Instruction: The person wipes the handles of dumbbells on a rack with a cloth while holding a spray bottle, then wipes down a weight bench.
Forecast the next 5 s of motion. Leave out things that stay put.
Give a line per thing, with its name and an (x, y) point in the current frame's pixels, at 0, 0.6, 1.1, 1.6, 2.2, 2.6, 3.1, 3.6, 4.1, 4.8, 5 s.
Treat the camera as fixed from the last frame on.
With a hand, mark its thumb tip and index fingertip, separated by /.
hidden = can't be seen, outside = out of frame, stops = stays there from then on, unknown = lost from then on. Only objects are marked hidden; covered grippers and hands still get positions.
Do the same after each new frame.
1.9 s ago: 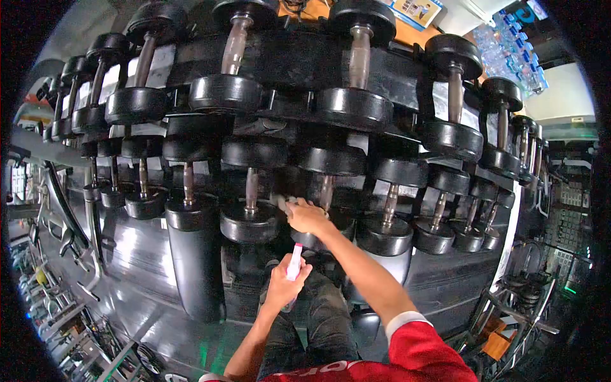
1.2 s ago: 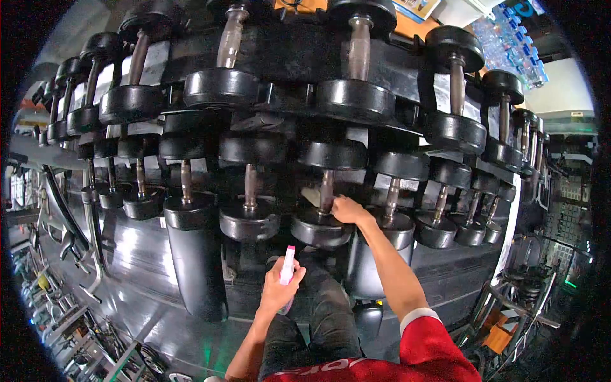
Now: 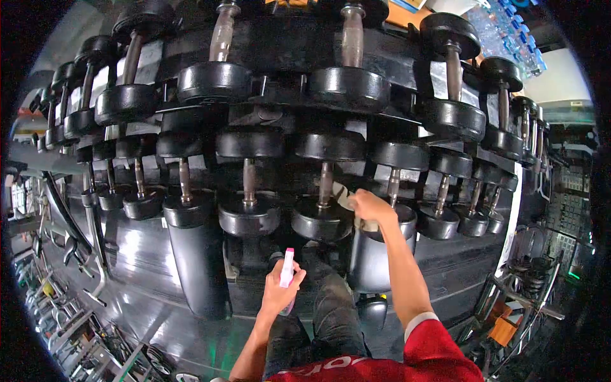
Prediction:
pink and white spray bottle: (286, 277) (277, 280) (276, 286) (267, 291) (265, 289) (269, 289) (268, 290) (271, 295) (284, 306) (295, 311) (289, 314)
beige cleaning cloth: (347, 201) (301, 202) (291, 202) (322, 228) (363, 214) (327, 238) (335, 227) (317, 230) (323, 235) (311, 230) (325, 236)
left hand: (303, 272)/(296, 270) (293, 274)/(287, 271) (293, 280)/(286, 277) (284, 287)/(277, 284) (280, 288)/(276, 283) (286, 287)/(281, 283) (285, 289)/(280, 285) (287, 294)/(282, 288) (298, 301)/(293, 297) (306, 307)/(303, 303) (301, 310)/(298, 307)
right hand: (352, 207)/(347, 204) (322, 218)/(310, 210) (312, 213)/(302, 205) (294, 244)/(285, 236) (355, 231)/(361, 216) (290, 240)/(287, 233) (338, 240)/(334, 232) (283, 235)/(284, 224) (332, 248)/(328, 241) (330, 215)/(326, 210) (339, 229)/(340, 220)

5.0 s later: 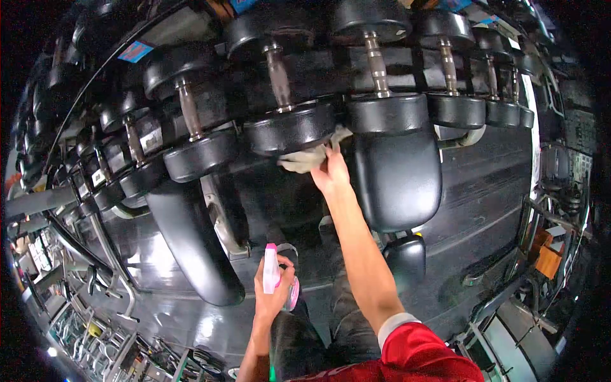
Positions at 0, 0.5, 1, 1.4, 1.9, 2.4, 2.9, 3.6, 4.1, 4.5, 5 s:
pink and white spray bottle: (275, 276) (271, 276) (240, 287) (231, 297) (220, 298) (207, 327) outside outside outside hidden hidden
beige cleaning cloth: (308, 157) (290, 155) (294, 188) (282, 170) (277, 148) (371, 185) (361, 378) outside outside hidden hidden
left hand: (292, 267)/(287, 262) (286, 271)/(282, 265) (257, 283)/(253, 275) (247, 293)/(242, 285) (235, 297)/(231, 288) (223, 324)/(219, 317) outside outside outside unknown
right hand: (325, 142)/(323, 132) (307, 148)/(310, 133) (310, 177)/(308, 159) (304, 161)/(302, 144) (286, 144)/(284, 134) (394, 195)/(393, 163) outside/(394, 360) outside outside unknown

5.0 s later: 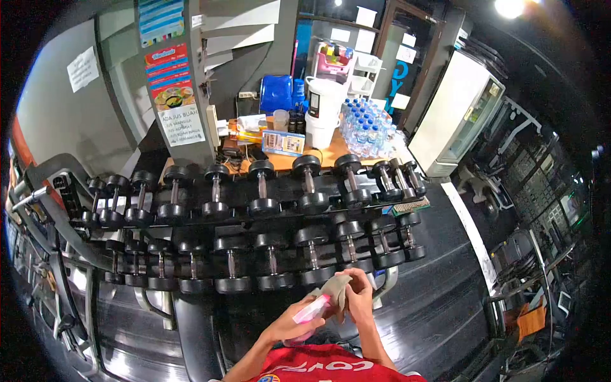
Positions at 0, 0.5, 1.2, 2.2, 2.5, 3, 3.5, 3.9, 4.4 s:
pink and white spray bottle: (307, 316) (313, 266) (311, 191) (306, 172) (305, 172) (316, 195) (314, 198) (317, 196) (318, 192)
beige cleaning cloth: (336, 291) (329, 257) (364, 201) (353, 180) (337, 163) (304, 164) (312, 156) (317, 154) (311, 151)
left hand: (323, 322)/(326, 301) (327, 265)/(328, 251) (323, 188)/(315, 179) (316, 162)/(311, 164) (315, 163)/(310, 166) (325, 193)/(319, 188) (323, 194)/(318, 193) (326, 193)/(319, 190) (327, 192)/(320, 188)
right hand: (342, 286)/(341, 273) (339, 261)/(323, 258) (374, 194)/(362, 197) (363, 173)/(353, 172) (340, 162)/(340, 163) (291, 174)/(289, 173) (313, 164)/(305, 158) (321, 156)/(318, 149) (308, 144)/(303, 145)

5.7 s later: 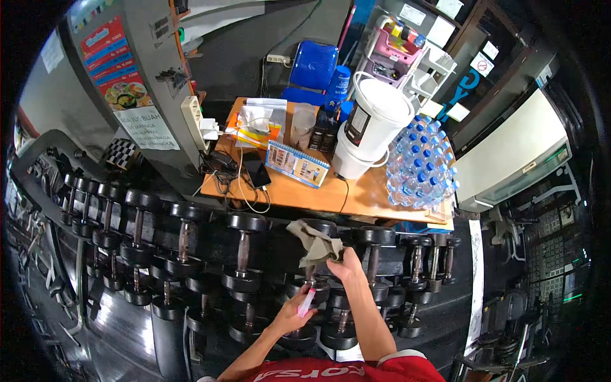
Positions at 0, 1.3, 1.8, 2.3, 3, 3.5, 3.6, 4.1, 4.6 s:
pink and white spray bottle: (304, 308) (298, 309) (300, 311) (287, 317) (289, 318) (288, 319) (288, 319) (284, 325) (285, 342)
beige cleaning cloth: (316, 244) (357, 297) (334, 246) (317, 275) (307, 280) (324, 271) (316, 276) (291, 278) (318, 282)
left hand: (315, 310)/(312, 292) (314, 304)/(310, 300) (315, 304)/(308, 300) (302, 312)/(297, 309) (298, 316)/(296, 307) (299, 318)/(297, 308) (299, 318)/(297, 308) (295, 322)/(293, 312) (297, 336)/(294, 330)
right hand: (336, 247)/(332, 238) (375, 291)/(363, 285) (331, 265)/(337, 247) (322, 271)/(312, 264) (325, 287)/(314, 283) (327, 286)/(317, 277) (322, 286)/(311, 278) (301, 288)/(292, 283) (320, 300)/(314, 293)

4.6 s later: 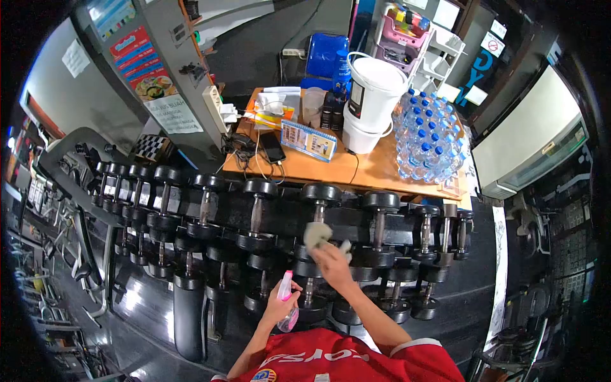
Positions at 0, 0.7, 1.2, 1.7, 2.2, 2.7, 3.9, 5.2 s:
pink and white spray bottle: (285, 298) (276, 309) (276, 300) (273, 299) (274, 308) (285, 308) (243, 319) (297, 299)
beige cleaning cloth: (320, 238) (315, 250) (322, 245) (321, 253) (323, 252) (334, 263) (300, 261) (349, 308)
left hand: (298, 293)/(295, 286) (287, 302)/(283, 297) (288, 295)/(284, 289) (284, 295)/(281, 287) (285, 302)/(281, 296) (296, 302)/(291, 296) (256, 317)/(253, 310) (311, 291)/(308, 293)
right hand: (322, 257)/(315, 248) (297, 263)/(288, 259) (332, 263)/(330, 248) (289, 257)/(284, 254) (301, 262)/(295, 257) (333, 270)/(336, 259) (319, 266)/(312, 255) (352, 307)/(355, 300)

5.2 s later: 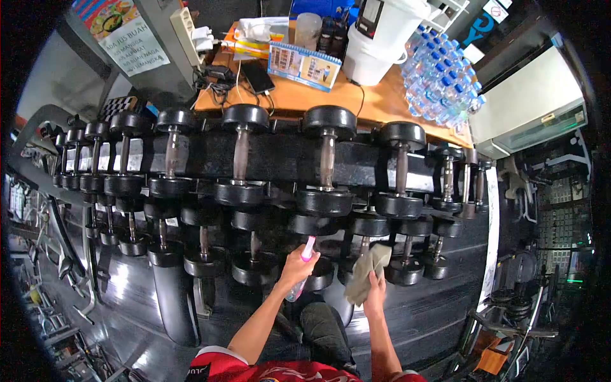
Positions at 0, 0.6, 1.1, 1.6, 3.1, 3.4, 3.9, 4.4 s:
pink and white spray bottle: (302, 266) (293, 284) (290, 284) (284, 279) (268, 283) (274, 285) stops
beige cleaning cloth: (367, 272) (284, 223) (332, 240) (283, 224) hidden (285, 215) (316, 241) (301, 230)
left hand: (319, 254)/(314, 257) (303, 275)/(300, 274) (302, 278)/(299, 276) (296, 274)/(293, 271) (280, 279)/(277, 278) (285, 280)/(282, 279) stops
right hand: (372, 271)/(373, 262) (285, 232)/(283, 228) (337, 230)/(339, 220) (296, 239)/(291, 233) (324, 209)/(319, 202) (313, 222)/(303, 217) (324, 254)/(321, 225) (317, 233)/(310, 222)

